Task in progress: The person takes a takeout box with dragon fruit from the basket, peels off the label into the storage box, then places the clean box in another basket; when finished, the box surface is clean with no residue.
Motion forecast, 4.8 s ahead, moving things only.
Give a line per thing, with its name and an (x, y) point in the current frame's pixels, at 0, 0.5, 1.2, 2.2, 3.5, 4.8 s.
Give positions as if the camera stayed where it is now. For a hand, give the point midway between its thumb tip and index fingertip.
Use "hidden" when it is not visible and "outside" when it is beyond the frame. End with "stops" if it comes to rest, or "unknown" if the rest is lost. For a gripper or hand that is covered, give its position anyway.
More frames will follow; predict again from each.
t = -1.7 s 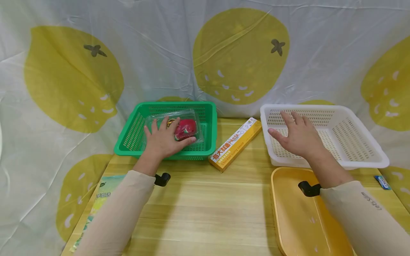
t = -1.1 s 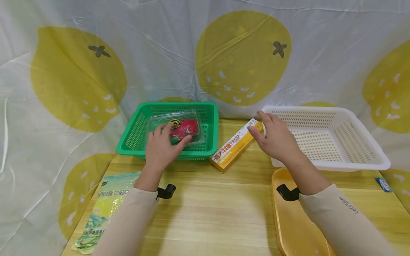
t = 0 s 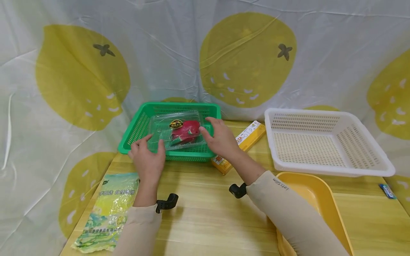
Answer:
clear takeout box with dragon fruit: (176, 130) (176, 130) (175, 131) (174, 131) (177, 125) (197, 115)
black and gold oval label: (176, 124) (176, 124) (177, 124) (174, 124) (175, 117) (199, 106)
left hand: (151, 138) (142, 144) stops
right hand: (198, 123) (187, 119) (187, 118) (186, 123) (188, 115) (218, 105)

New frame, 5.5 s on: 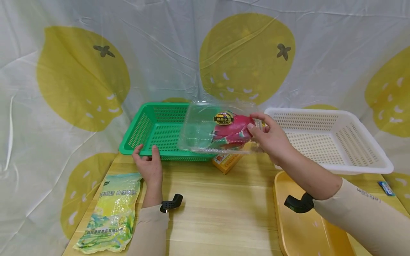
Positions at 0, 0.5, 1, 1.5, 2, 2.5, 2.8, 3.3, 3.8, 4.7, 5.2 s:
clear takeout box with dragon fruit: (220, 128) (229, 146) (229, 169) (228, 191) (226, 199) stops
black and gold oval label: (224, 118) (232, 136) (232, 160) (231, 183) (228, 192) stops
left hand: (143, 145) (144, 145) (143, 145) (144, 145) (143, 145) (144, 145) (143, 145) (143, 145) (144, 144) (184, 162) (198, 172)
right hand: (245, 119) (256, 138) (258, 162) (257, 185) (250, 194) (250, 194) (249, 194) (249, 194) (260, 187) (253, 164) (230, 174)

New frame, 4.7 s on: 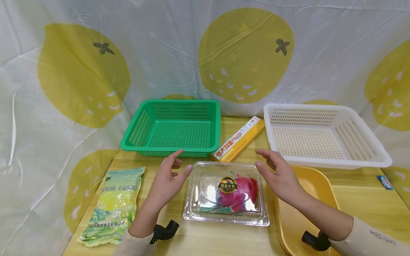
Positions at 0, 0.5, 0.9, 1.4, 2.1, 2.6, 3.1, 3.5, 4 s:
left hand: (183, 158) (198, 167) (200, 167) stops
right hand: (251, 159) (229, 169) (224, 175) (224, 179) stops

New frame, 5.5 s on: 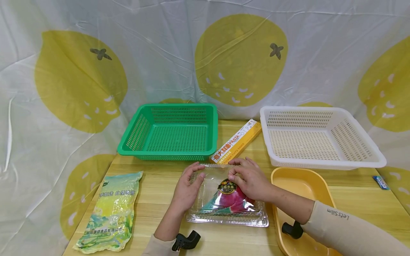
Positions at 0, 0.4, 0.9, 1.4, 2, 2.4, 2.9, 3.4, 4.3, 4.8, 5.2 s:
black and gold oval label: hidden (227, 187) (227, 187) (228, 186) (228, 184) (230, 176) (250, 170) (283, 174) (308, 181) (312, 182) (301, 190)

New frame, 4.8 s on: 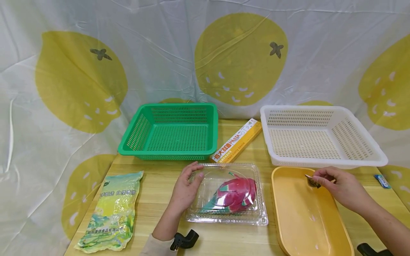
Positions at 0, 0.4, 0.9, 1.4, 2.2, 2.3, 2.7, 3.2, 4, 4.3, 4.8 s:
clear takeout box with dragon fruit: (227, 193) (227, 193) (227, 194) (227, 193) (227, 193) (227, 194) (227, 194) (221, 196) (234, 173) (248, 156) (279, 133)
black and gold oval label: (313, 181) (302, 189) stops
right hand: (310, 179) (312, 177) (323, 164) (332, 157) (330, 163) stops

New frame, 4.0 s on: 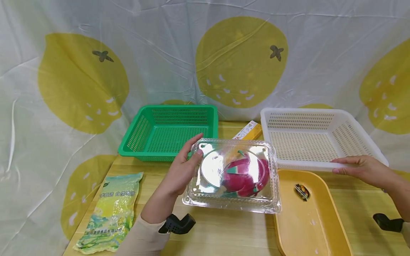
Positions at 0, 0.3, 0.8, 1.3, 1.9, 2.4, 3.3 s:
clear takeout box with dragon fruit: (233, 175) (248, 158) (279, 136) (299, 131) (307, 134) (307, 140) (310, 141)
left hand: (198, 142) (211, 127) (240, 107) (263, 103) (279, 108) (286, 112) unknown

